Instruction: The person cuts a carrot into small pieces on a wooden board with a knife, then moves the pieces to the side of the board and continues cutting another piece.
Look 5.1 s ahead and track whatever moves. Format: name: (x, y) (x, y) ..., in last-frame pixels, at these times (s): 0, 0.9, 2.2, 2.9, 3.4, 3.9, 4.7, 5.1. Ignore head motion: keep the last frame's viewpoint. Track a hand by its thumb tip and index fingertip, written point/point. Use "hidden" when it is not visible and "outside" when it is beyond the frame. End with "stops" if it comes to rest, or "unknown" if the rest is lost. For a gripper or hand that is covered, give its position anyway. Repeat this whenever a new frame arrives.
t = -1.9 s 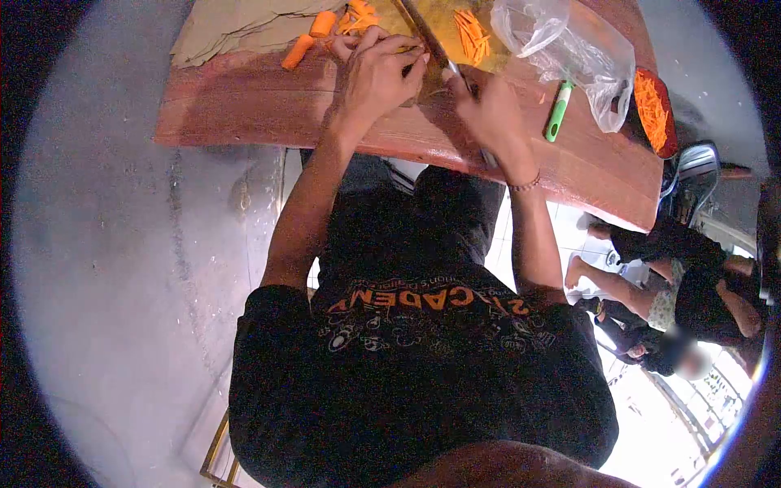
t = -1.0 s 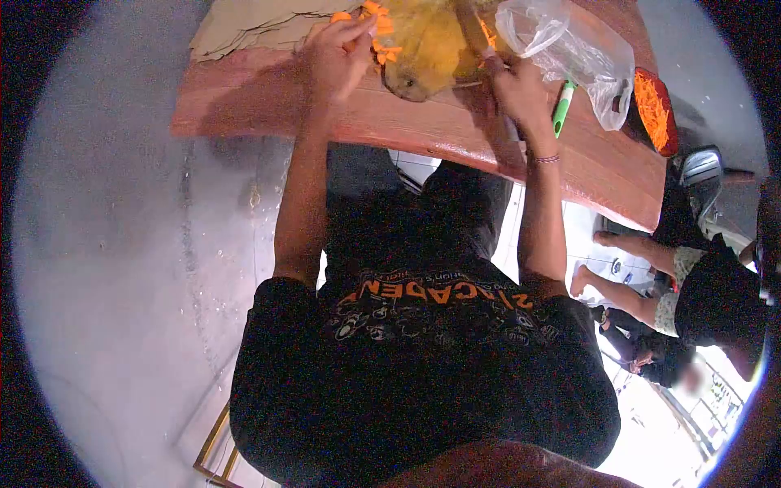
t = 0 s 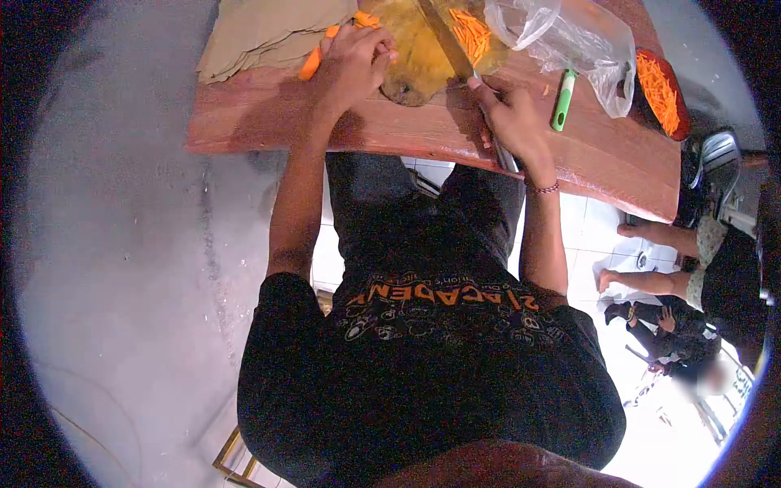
kitchen knife: (463, 65) (460, 70) (455, 64) (452, 61) (450, 61) (448, 57) (445, 52) (449, 47)
left hand: (392, 56)/(389, 47) (436, 57)/(427, 51) (431, 63)/(431, 58) (432, 65)/(431, 59) (433, 66)/(430, 60) (433, 65)/(430, 62) (430, 63)/(427, 60) (430, 64)/(425, 57)
right hand: (474, 81)/(469, 105) (471, 86)/(471, 96) (464, 75)/(469, 87) (462, 72)/(468, 80) (458, 73)/(465, 80) (457, 69)/(463, 79) (452, 64)/(459, 72) (457, 57)/(464, 68)

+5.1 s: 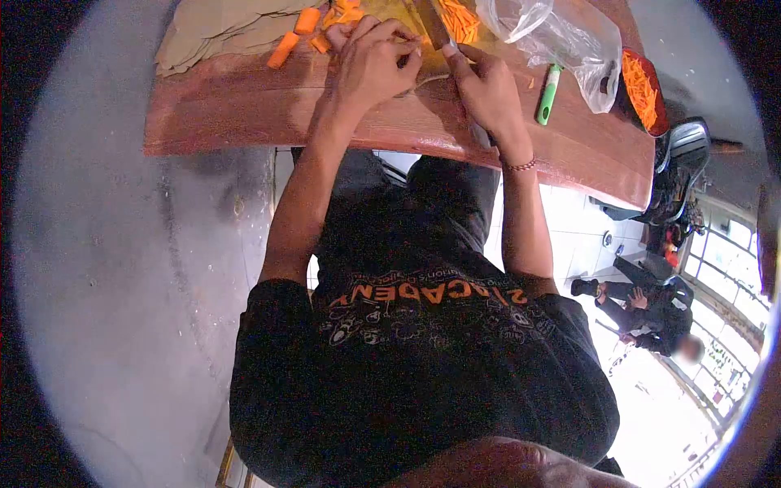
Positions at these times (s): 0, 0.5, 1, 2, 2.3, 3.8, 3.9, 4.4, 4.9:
kitchen knife: (441, 37) (439, 46) (442, 50) (435, 47) (434, 27) (434, 45) (433, 44) (432, 17) (433, 44)
right hand: (450, 48)/(453, 58) (448, 55)/(448, 64) (452, 59)/(453, 70) (446, 64)/(450, 73) (437, 41)/(445, 49) (444, 55)/(446, 64) (444, 56)/(445, 63) (434, 25)/(439, 37) (444, 56)/(444, 60)

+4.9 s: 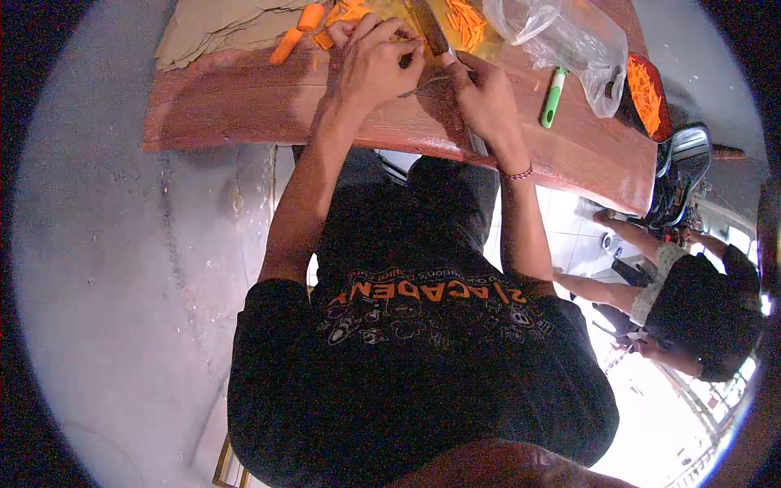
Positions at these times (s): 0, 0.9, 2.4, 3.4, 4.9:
kitchen knife: (439, 44) (435, 42) (444, 54) (433, 39) (462, 37)
left hand: (419, 53)/(417, 45) (384, 26)/(384, 16) (415, 48)/(410, 35) (413, 47)/(405, 41) (360, 30)/(355, 16)
right hand: (450, 56)/(450, 60) (441, 55)/(441, 65) (455, 68)/(451, 83) (439, 50)/(443, 68) (467, 53)/(472, 57)

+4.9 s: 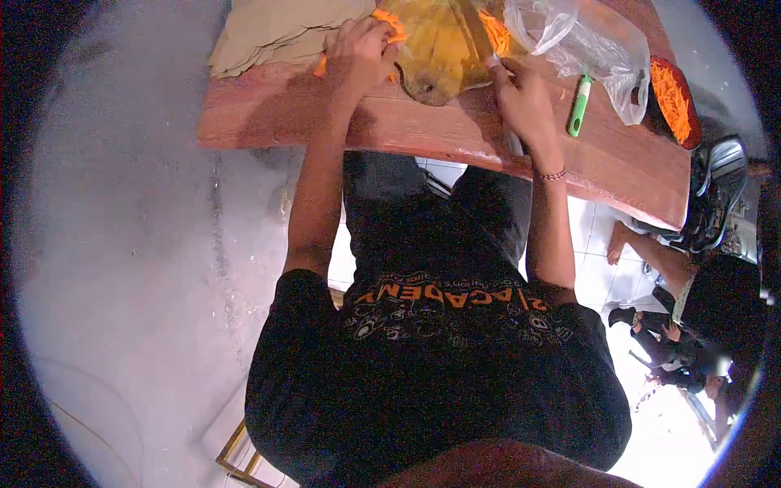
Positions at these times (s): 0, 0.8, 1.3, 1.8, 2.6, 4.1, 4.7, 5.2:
kitchen knife: (484, 49) (479, 62) (477, 59) (477, 59) (480, 62) (460, 66) (454, 72) (479, 61)
left hand: (394, 46)/(388, 34) (415, 48)/(406, 40) (371, 15)/(374, 2) (379, 19)/(369, 4) (442, 50)/(444, 42) (432, 66)/(424, 42) (426, 67)/(423, 43) (435, 65)/(425, 40)
right hand: (489, 64)/(497, 68) (484, 76)/(488, 85) (488, 72)/(489, 82) (488, 72)/(486, 83) (489, 77)/(487, 89) (465, 80)/(468, 88) (463, 85)/(464, 97) (487, 72)/(492, 81)

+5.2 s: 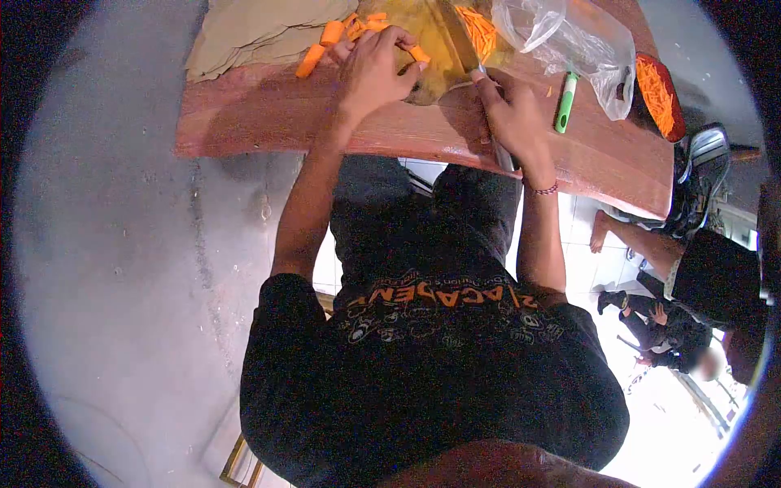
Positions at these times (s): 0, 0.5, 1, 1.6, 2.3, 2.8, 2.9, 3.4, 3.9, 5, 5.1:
kitchen knife: (469, 60) (443, 68) (433, 55) (431, 61) (435, 59) (427, 57) (424, 49) (432, 58) (434, 63) (433, 51) (431, 57)
left hand: (421, 63)/(411, 39) (420, 66)/(409, 53) (419, 65)/(410, 53) (418, 65)/(407, 54) (417, 67)/(406, 55) (414, 65)/(406, 53) (417, 67)/(409, 54) (416, 67)/(408, 54) (416, 67)/(405, 57) stops
right hand: (478, 71)/(480, 80) (454, 80)/(454, 94) (442, 64)/(448, 77) (439, 71)/(446, 81) (445, 66)/(446, 81) (436, 68)/(445, 78) (430, 60)/(439, 68) (443, 67)/(446, 84) (444, 72)/(451, 80) (440, 59)/(446, 74) (441, 66)/(448, 76)

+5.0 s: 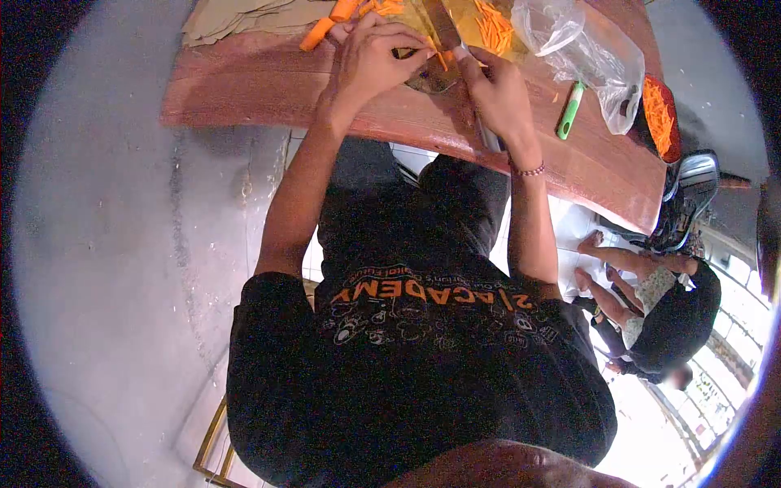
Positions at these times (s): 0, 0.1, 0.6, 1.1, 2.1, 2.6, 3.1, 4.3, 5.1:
kitchen knife: (451, 40) (448, 46) (446, 52) (435, 31) (442, 56) (441, 57) (439, 44) (491, 38) (514, 59)
flat carrot slice: (433, 48) (435, 49) (433, 51) (432, 51) (429, 50) (429, 51) (430, 50) (464, 38) (474, 41)
left hand: (425, 54)/(421, 47) (426, 53)/(420, 47) (425, 55)/(419, 47) (418, 52)/(417, 45) (427, 67)/(421, 56) (428, 68)/(422, 56) (425, 67)/(422, 58) (435, 57)/(438, 47) (474, 68)/(468, 52)
right hand: (459, 49)/(459, 65) (459, 57)/(461, 67) (455, 62)/(453, 71) (436, 44)/(444, 52) (446, 72)/(455, 73) (446, 73)/(454, 70) (443, 60)/(452, 63) (498, 50)/(487, 72) (520, 71)/(507, 90)

